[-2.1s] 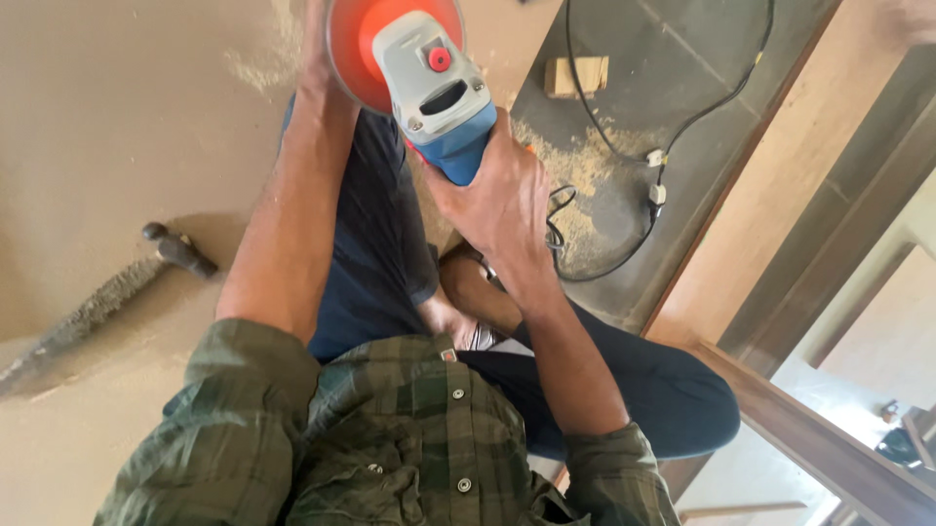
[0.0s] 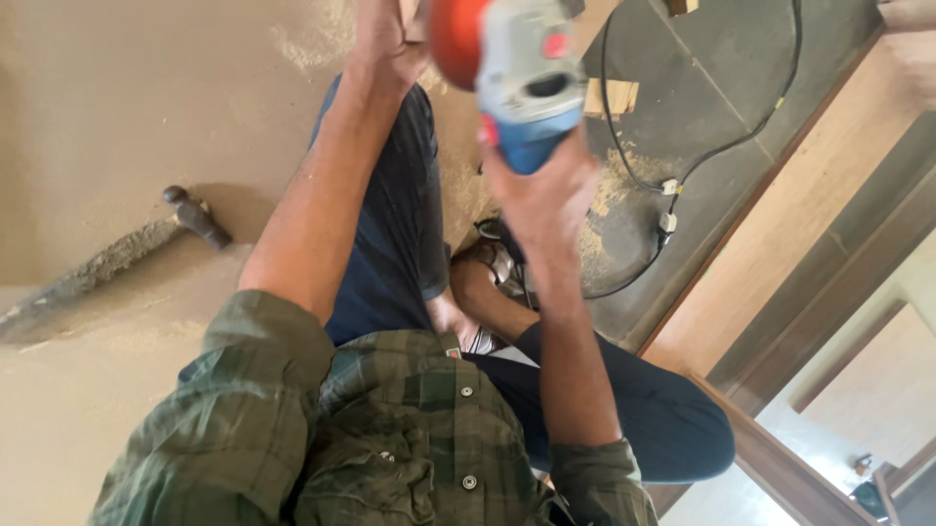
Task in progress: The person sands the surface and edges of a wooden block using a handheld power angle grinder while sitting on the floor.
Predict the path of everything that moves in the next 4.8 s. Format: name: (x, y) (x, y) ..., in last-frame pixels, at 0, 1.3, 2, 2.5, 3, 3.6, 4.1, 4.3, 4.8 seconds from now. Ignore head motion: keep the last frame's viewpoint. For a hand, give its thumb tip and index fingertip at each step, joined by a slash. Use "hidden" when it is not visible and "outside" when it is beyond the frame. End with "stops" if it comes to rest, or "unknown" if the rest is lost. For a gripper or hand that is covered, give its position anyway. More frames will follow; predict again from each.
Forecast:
blue angle grinder with orange disc: (529, 105) (592, 120) (524, 122) (582, 107) (508, 118) (581, 128) (566, 110) (611, 127) (502, 117)
smooth wooden block: hidden outside (422, 8) (460, 9) (460, 9) (461, 9) (443, 12) (461, 7) (457, 7)
right hand: (487, 130)/(540, 90) (541, 143)/(581, 130) (490, 151)/(540, 107) (539, 132)/(582, 113) (480, 153)/(534, 107) (534, 153)/(578, 133) (528, 141)/(575, 113) (564, 146)/(604, 133) (479, 159)/(529, 115)

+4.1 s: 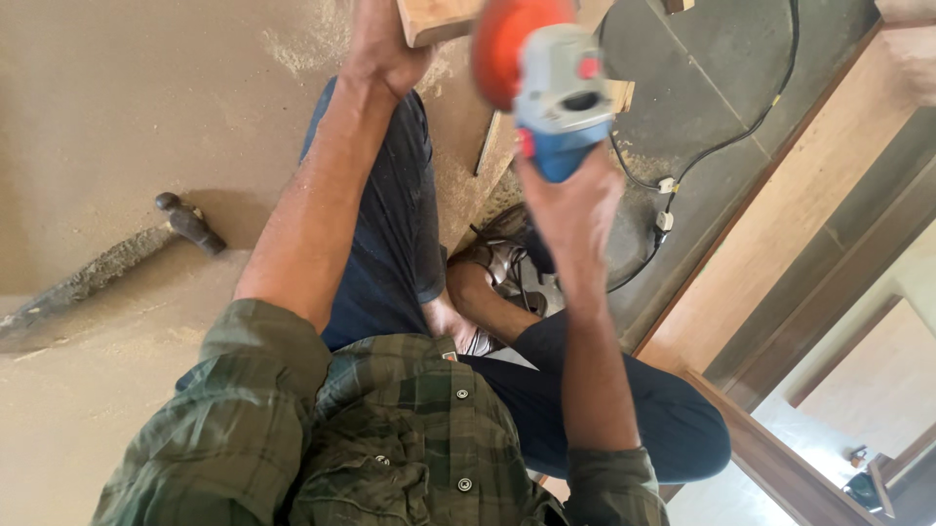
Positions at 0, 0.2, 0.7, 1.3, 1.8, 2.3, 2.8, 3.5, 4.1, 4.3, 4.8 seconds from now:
blue angle grinder with orange disc: (559, 117) (604, 134) (496, 124) (556, 133) (607, 116) (596, 146) (532, 128) (543, 135) (536, 137) (494, 123) (609, 184)
smooth wooden block: (437, 19) (455, 15) (451, 14) (445, 13) (445, 6) (454, 13) (414, 20) (422, 7) (429, 8) (429, 2) outside
left hand: (448, 34)/outside (445, 31)/outside (441, 22)/outside (448, 31)/outside outside outside outside outside outside outside outside
right hand: (521, 148)/(568, 120) (557, 153)/(596, 139) (473, 165)/(523, 122) (516, 164)/(554, 142) (559, 143)/(601, 129) (554, 167)/(580, 158) (489, 157)/(536, 123) (498, 158)/(541, 138) (491, 157)/(536, 129) (461, 155)/(507, 121) (569, 184)/(591, 172)

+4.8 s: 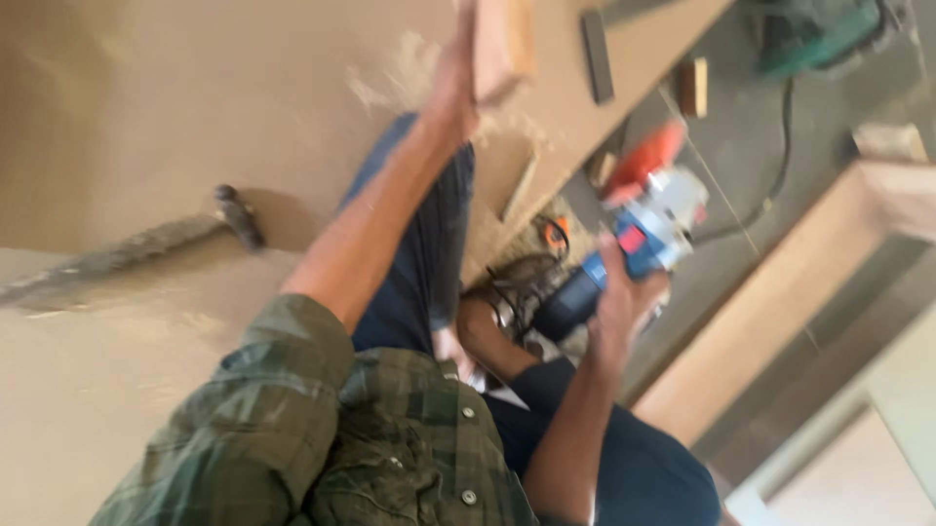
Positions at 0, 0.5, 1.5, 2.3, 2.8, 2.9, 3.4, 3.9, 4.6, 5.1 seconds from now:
blue angle grinder with orange disc: (641, 241) (588, 192) (583, 187) (644, 237) (638, 230) (630, 224) (642, 239) (639, 230) (604, 173) (479, 109)
smooth wooden block: (503, 44) (488, 54) (482, 57) (493, 2) hidden hidden hidden hidden hidden hidden
wooden block with rough streaked edge: hidden hidden hidden outside outside outside outside (446, 47) (526, 63) (598, 78)
left hand: (463, 6)/(506, 23) (459, 4)/(504, 27) (449, 7)/(491, 26) outside/(486, 3) unknown
right hand: (605, 235)/(625, 228) (547, 209)/(582, 195) (533, 200)/(572, 183) (612, 228)/(633, 221) (608, 226)/(634, 209) (605, 222)/(631, 203) (620, 229)/(645, 214) (615, 228)/(632, 220) (562, 203)/(597, 184) (461, 161)/(518, 126)

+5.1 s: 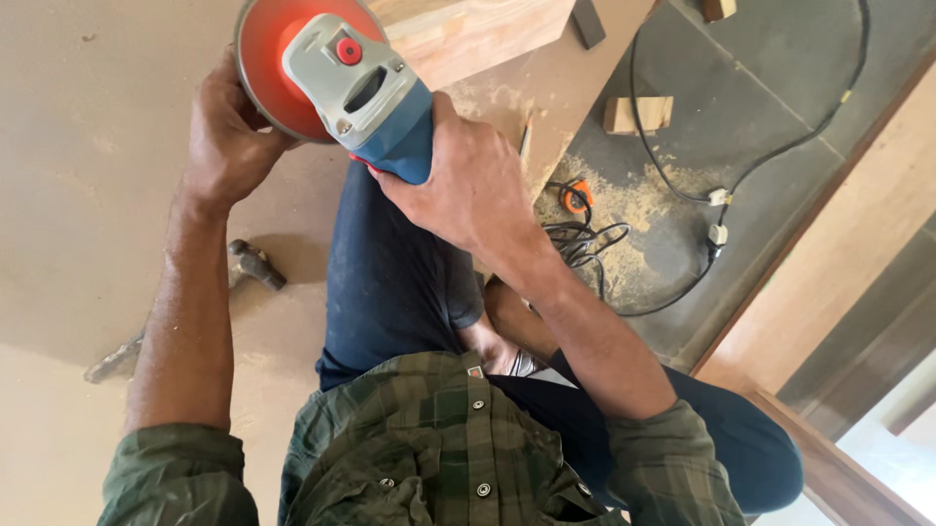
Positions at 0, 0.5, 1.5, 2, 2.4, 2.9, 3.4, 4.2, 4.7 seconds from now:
blue angle grinder with orange disc: (373, 110) (546, 59) (333, 120) (650, 56) (563, 68) (369, 143) (477, 84) (616, 65) (451, 75)
wooden block with rough streaked edge: (453, 35) (381, 43) (425, 23) (404, 31) (360, 27) (382, 13) (356, 42) outside (295, 20)
left hand: (314, 117)/(287, 63) (296, 112)/(260, 52) (290, 124)/(265, 59) (271, 123)/(230, 53) (189, 47)/(164, 21) (221, 63)/(234, 48) (213, 74)/(217, 50) (233, 86)/(216, 54) (248, 122)/(212, 85)
right hand: (372, 167)/(426, 112) (520, 111)/(561, 72) (353, 185)/(397, 126) (610, 89)/(634, 76) (537, 120)/(573, 80) (372, 206)/(416, 151) (464, 144)/(508, 103) (585, 96)/(607, 76) (441, 137)/(472, 89)

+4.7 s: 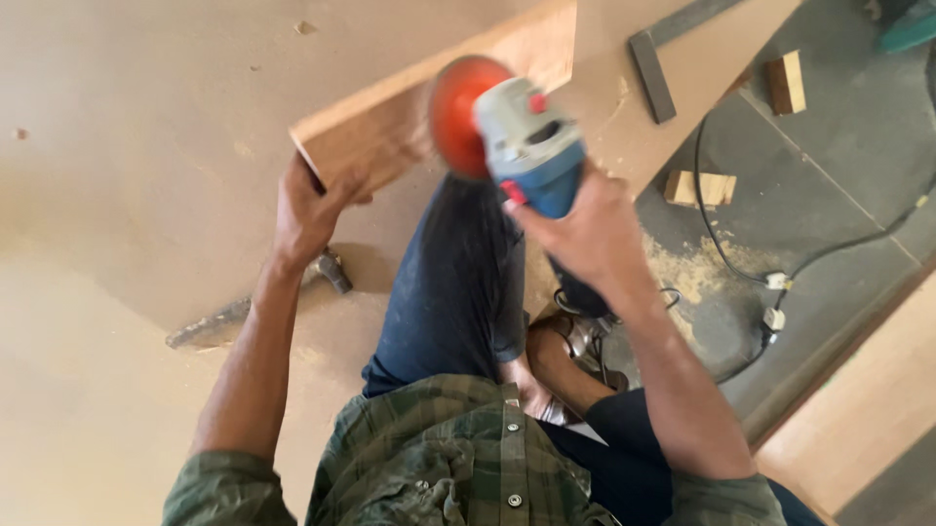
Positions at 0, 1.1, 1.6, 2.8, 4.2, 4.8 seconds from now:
blue angle grinder with orange disc: (532, 153) (675, 125) (630, 141) (699, 147) (677, 240) (707, 265)
wooden block with rough streaked edge: (417, 105) (436, 129) (452, 94) (481, 113) (547, 99) (521, 102)
left hand: (362, 169)/(341, 138) (347, 201)/(329, 170) (336, 113)/(334, 95) (353, 124)/(355, 107) (532, 104)/(539, 113) (501, 161)/(525, 151)
right hand: (514, 203)/(548, 166) (637, 152)/(661, 133) (598, 188)/(634, 160) (663, 180)/(695, 164) (623, 256)/(666, 236) (665, 269)/(691, 258)

